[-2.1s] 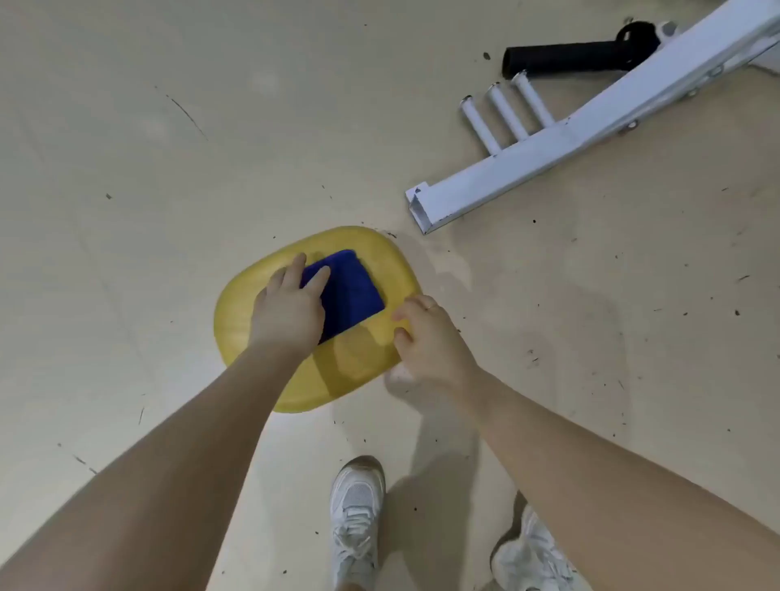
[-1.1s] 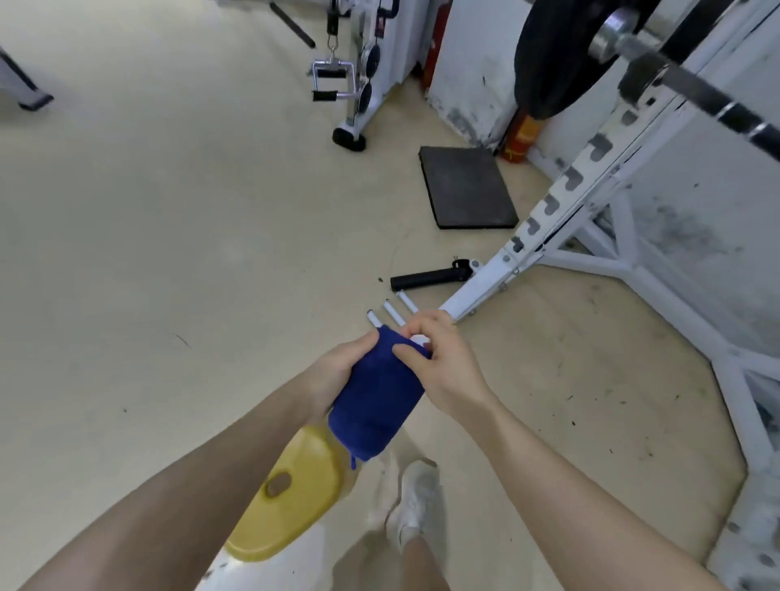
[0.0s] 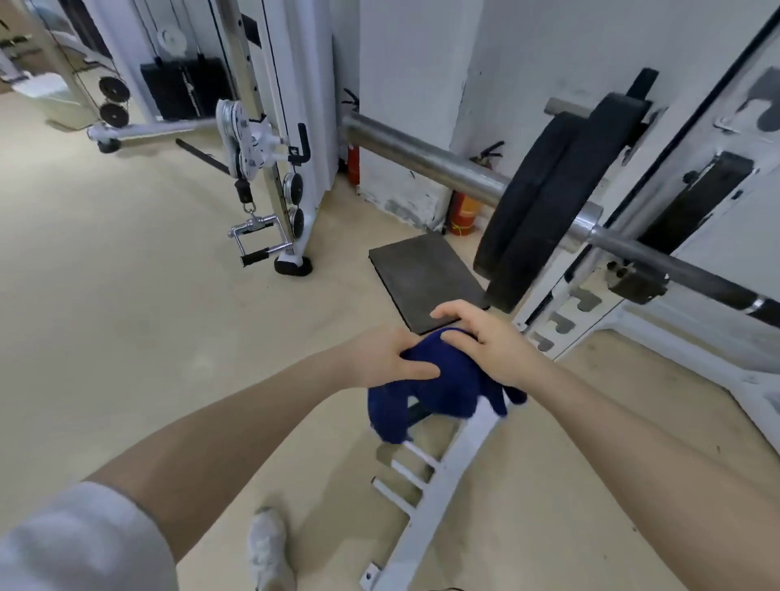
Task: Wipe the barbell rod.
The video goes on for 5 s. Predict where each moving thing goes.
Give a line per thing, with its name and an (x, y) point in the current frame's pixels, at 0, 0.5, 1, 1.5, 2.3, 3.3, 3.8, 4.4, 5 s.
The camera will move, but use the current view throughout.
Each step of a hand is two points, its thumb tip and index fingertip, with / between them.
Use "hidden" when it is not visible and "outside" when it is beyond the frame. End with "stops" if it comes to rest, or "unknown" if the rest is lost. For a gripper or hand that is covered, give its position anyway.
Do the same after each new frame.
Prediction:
blue towel: (441, 380) (293, 203) (429, 36) (399, 139) (390, 143) (415, 175) (441, 177) (380, 150) (367, 140)
left hand: (440, 365)/(428, 374) (280, 177)/(277, 180) (349, 106)/(361, 99) (354, 131)/(353, 120) (351, 130)/(366, 128) (388, 149)/(413, 132) (398, 146)/(418, 131) (344, 123)/(346, 107) (347, 131)/(354, 115)
right hand: (441, 327)/(427, 315) (312, 152)/(306, 154) (400, 13)/(402, 13) (360, 110)/(369, 141) (373, 114)/(381, 135) (418, 165)/(444, 159) (447, 140)/(447, 163) (352, 111)/(362, 122) (359, 111)/(369, 130)

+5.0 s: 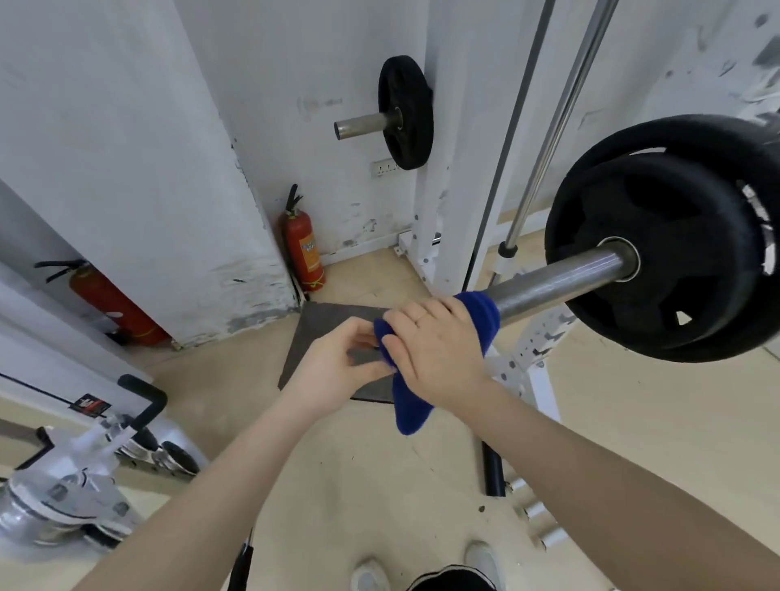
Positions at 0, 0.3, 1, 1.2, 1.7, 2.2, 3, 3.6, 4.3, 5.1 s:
blue towel: (439, 347) (425, 350) (425, 333) (475, 342) (468, 339) (559, 301) (561, 390) (503, 328) (481, 335) (418, 362)
left hand: (396, 362)/(390, 337) (397, 360)/(386, 337) (400, 356)/(386, 337) (400, 360)/(388, 340) (449, 324)/(445, 293) (466, 327)/(450, 295) (469, 326)/(445, 297) (466, 331)/(443, 299) (462, 327)/(442, 297) (393, 330)/(393, 319)
right hand: (391, 327)/(397, 329) (373, 320)/(393, 327) (415, 347)/(417, 312) (464, 315)/(465, 290) (451, 317)/(456, 300) (575, 263)/(574, 268) (601, 339)/(579, 349) (539, 306)/(512, 297) (507, 303)/(486, 300) (435, 342)/(440, 331)

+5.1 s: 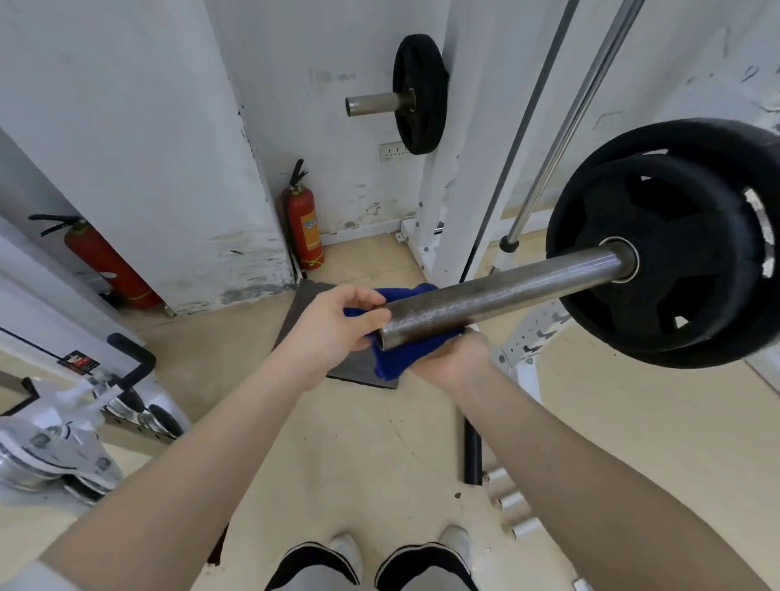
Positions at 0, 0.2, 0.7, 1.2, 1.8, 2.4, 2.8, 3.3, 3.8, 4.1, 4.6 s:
blue towel: (408, 344) (474, 335) (390, 361) (473, 334) (472, 290) (434, 294) (508, 269) (371, 325) (377, 373) (447, 367) outside
left hand: (386, 309)/(387, 298) (386, 309)/(386, 299) (389, 308)/(386, 302) (372, 312)/(383, 311) (378, 326)/(381, 313) (378, 322)/(381, 320) (395, 325)/(385, 311) (335, 382)/(337, 337) (296, 359)/(310, 331) (367, 312)/(389, 283) (770, 399)/(757, 339)
right hand: (427, 326)/(433, 315) (420, 325)/(447, 321) (423, 343)/(406, 325) (452, 334)/(468, 301) (408, 279)/(416, 298) (388, 306)/(385, 295) (475, 257)/(482, 285) (357, 315)/(383, 328) (343, 308)/(380, 322) (457, 295)/(491, 332) outside/(765, 318)

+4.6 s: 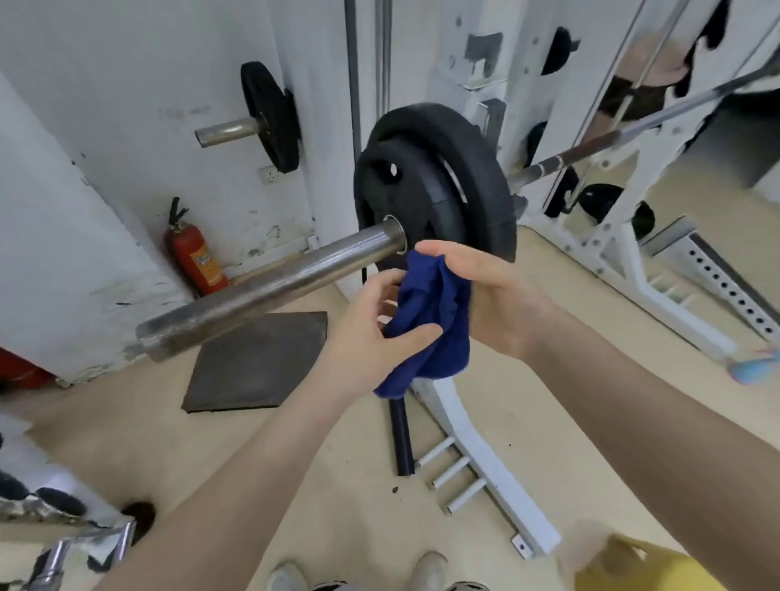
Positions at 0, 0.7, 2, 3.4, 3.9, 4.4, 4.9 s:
blue towel: (429, 319) (539, 225) (477, 182) (496, 190) (497, 199) (501, 204) (557, 119)
left hand: (437, 322)/(421, 276) (571, 169)/(560, 163) (474, 150)/(447, 123) (490, 138)/(447, 115) (483, 142)/(444, 118) (474, 149)/(450, 103) (489, 202)/(479, 183)
right hand: (434, 265)/(406, 257) (566, 168)/(554, 161) (464, 197)/(446, 194) (464, 200)/(453, 190) (469, 190)/(453, 189) (477, 178)/(467, 183) (555, 89)/(538, 91)

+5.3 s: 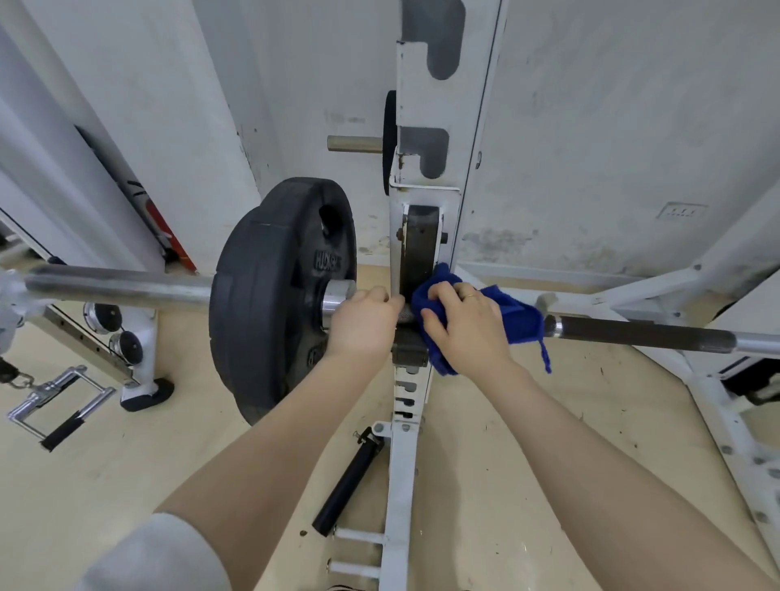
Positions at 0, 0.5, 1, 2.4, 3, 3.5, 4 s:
blue towel: (481, 317) (518, 321) (505, 330) (633, 340) (673, 358) (465, 408) (485, 342)
left hand: (379, 319)/(396, 289) (375, 310)/(395, 288) (380, 321)/(396, 287) (466, 351)/(463, 320) (477, 340)/(495, 320) (446, 320)/(461, 297) (446, 317)/(467, 294)
right hand: (426, 304)/(432, 292) (509, 328)/(508, 303) (490, 335)/(483, 309) (626, 340)/(605, 320) (700, 345)/(675, 312) (500, 374)/(487, 367) (501, 340)/(492, 321)

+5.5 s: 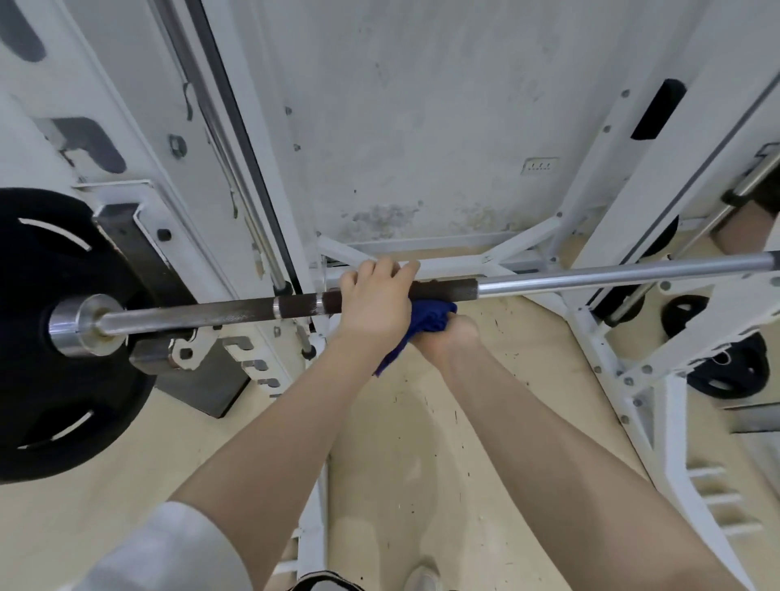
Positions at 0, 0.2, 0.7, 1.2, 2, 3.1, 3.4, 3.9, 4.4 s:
blue towel: (420, 322) (500, 314) (452, 327) (542, 299) (499, 309) (499, 295) (512, 295) (512, 293) (571, 292)
left hand: (395, 287)/(414, 253) (432, 293)/(428, 274) (427, 291)/(422, 277) (440, 293)/(423, 282) (457, 292)/(447, 293) (459, 297)/(451, 295) (454, 291)/(452, 287) (489, 290)/(488, 250) (514, 281)/(506, 275)
right hand: (431, 310)/(432, 307) (494, 283)/(494, 293) (469, 299)/(467, 301) (575, 269)/(561, 266) (463, 259)/(484, 283) (470, 258)/(489, 277) (517, 307)/(502, 271) (513, 301)/(505, 280) (564, 296)/(559, 287)

